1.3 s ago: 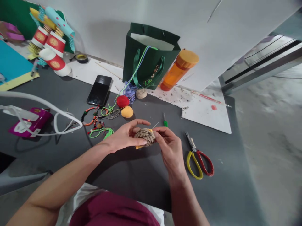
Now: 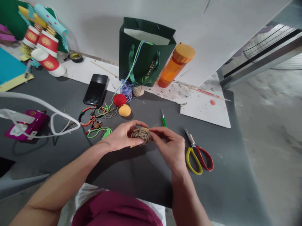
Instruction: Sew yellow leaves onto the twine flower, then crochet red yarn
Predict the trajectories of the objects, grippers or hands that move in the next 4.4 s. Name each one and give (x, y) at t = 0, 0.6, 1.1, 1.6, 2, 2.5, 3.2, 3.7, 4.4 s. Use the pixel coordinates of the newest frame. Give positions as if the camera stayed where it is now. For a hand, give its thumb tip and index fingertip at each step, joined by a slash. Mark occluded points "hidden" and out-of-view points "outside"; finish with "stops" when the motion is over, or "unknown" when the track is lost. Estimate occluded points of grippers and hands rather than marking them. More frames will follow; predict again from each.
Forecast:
twine flower with yellow leaves: (141, 135) (141, 137) (141, 141) (144, 135) (146, 129) (146, 126) (139, 121) (137, 121) (151, 101)
left hand: (144, 143)/(147, 129) (145, 144)/(146, 133) (146, 147)/(149, 138) (141, 118)/(146, 125) (147, 134)/(146, 128) (147, 126)/(148, 122) (145, 123)/(144, 119) (143, 122)/(141, 119) (139, 119)/(139, 111)
right hand: (150, 132)/(148, 131) (157, 127)/(157, 123) (150, 129)/(149, 133) (153, 127)/(152, 131) (155, 124)/(153, 123) (151, 124)/(150, 122) (152, 122)/(149, 125) (147, 123)/(145, 124) (155, 105)/(158, 107)

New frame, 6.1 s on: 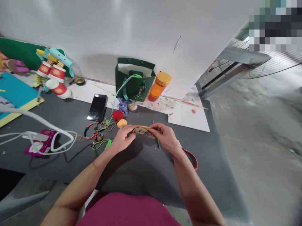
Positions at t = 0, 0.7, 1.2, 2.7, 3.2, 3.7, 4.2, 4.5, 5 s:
twine flower with yellow leaves: (142, 131) (140, 132) (141, 134) (142, 136) (141, 139) (142, 141) stops
left hand: (135, 134)/(143, 129) (138, 137)/(144, 131) (139, 139)/(145, 127) (142, 143)/(143, 135) (144, 143)/(145, 134) (145, 144)/(146, 136) stops
right hand: (147, 128)/(148, 130) (148, 130)/(146, 130) (148, 132)/(149, 131) (143, 137)/(146, 130) (147, 133)/(149, 132) (148, 131)/(148, 134) (149, 134)/(148, 135) (150, 131)/(151, 134) (152, 130)/(154, 133)

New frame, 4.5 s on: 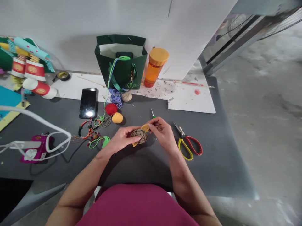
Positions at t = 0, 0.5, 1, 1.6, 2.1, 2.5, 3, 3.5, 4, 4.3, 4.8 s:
right hand: (146, 123)/(149, 126) (149, 122)/(152, 124) (148, 124)/(150, 126) (146, 124)/(149, 126) (147, 123)/(150, 126) (143, 127)/(146, 129) (143, 130)/(144, 124) (144, 127)/(145, 129) (143, 129)/(145, 127) (143, 131)/(145, 127) (144, 131)/(145, 132)

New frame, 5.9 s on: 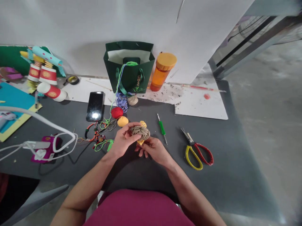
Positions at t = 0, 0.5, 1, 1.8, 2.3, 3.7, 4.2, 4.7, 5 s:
twine flower with yellow leaves: (141, 133) (140, 133) (140, 133) (139, 133) (137, 133) (136, 129) stops
left hand: (142, 136)/(140, 125) (142, 136)/(139, 127) (142, 136)/(139, 116) (143, 140)/(142, 118) (140, 133)/(141, 123) (140, 130)/(139, 117) (138, 130)/(139, 122) (135, 129)/(136, 119) (135, 129)/(135, 117)
right hand: (135, 143)/(136, 145) (136, 144)/(139, 145) (136, 143)/(140, 143) (138, 141)/(140, 143) (135, 142)/(138, 143) (139, 139)/(142, 139) (138, 140)/(140, 139) (140, 143)/(139, 137) (143, 143)/(140, 138)

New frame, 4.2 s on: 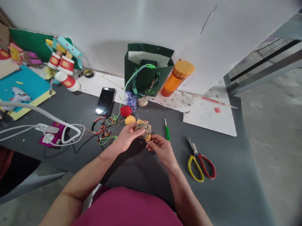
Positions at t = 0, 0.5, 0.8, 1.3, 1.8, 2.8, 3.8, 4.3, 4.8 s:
twine flower with yellow leaves: (143, 130) (141, 128) (142, 128) (143, 129) (145, 133) (145, 128) (152, 116) (157, 108) (158, 109)
left hand: (147, 130)/(148, 123) (144, 128)/(145, 119) (144, 128)/(145, 117) (146, 129)/(146, 118) (148, 134)/(148, 120) (147, 130)/(148, 126) (155, 116)/(151, 115) (158, 109)/(155, 108) (160, 110)/(158, 109)
right hand: (144, 140)/(145, 140) (146, 143)/(145, 138) (148, 144)/(146, 139) (149, 145)/(147, 140) (150, 143)/(149, 142) (147, 138)/(148, 139) (157, 123)/(159, 124) (165, 113)/(166, 114) (163, 114)/(160, 113)

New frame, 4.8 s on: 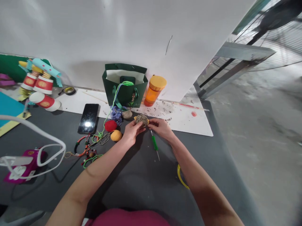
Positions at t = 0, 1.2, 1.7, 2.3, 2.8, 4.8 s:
left hand: (144, 121)/(142, 120) (141, 126)/(144, 120) (141, 126)/(143, 121) (134, 128)/(140, 123) (115, 142)/(114, 134) unknown
right hand: (147, 125)/(145, 123) (148, 124)/(147, 125) (149, 127)/(147, 125) (146, 128)/(140, 124) (149, 154)/(151, 161) (139, 180)/(140, 180)

